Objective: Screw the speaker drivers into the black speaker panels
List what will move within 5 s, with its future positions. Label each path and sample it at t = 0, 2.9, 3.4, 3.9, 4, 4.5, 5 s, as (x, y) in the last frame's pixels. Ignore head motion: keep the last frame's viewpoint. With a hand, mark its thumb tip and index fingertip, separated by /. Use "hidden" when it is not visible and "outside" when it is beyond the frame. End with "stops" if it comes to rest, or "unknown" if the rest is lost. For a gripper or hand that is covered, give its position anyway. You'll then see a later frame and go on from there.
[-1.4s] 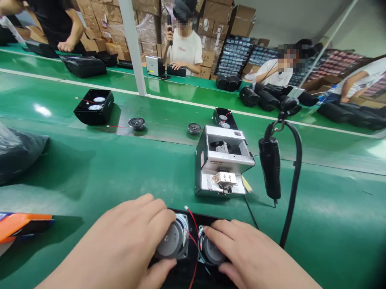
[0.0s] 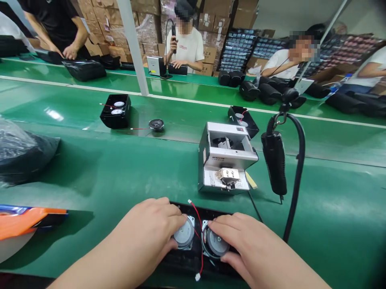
black electric screwdriver: (275, 162) (321, 126) (371, 161) (348, 192) (337, 191) (321, 188) (319, 204)
black speaker panel: (194, 241) (196, 218) (197, 224) (194, 226) stops
round silver speaker driver: (216, 239) (211, 224) (213, 230) stops
left hand: (170, 241)/(185, 235) (207, 219)/(205, 221) (205, 238)/(205, 224) (207, 247)/(217, 228) (206, 245)/(217, 229) (208, 247)/(215, 230) (217, 240)/(217, 221)

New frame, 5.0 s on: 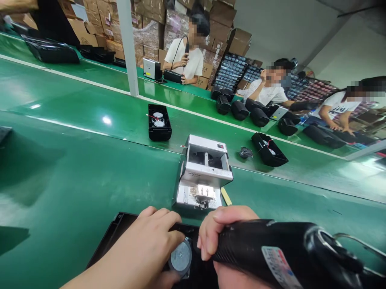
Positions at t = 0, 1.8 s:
black electric screwdriver: (274, 253) outside
black speaker panel: (158, 250) (156, 259)
left hand: (181, 269)/(185, 245) (177, 278)/(183, 250)
right hand: (260, 234)/(216, 219) outside

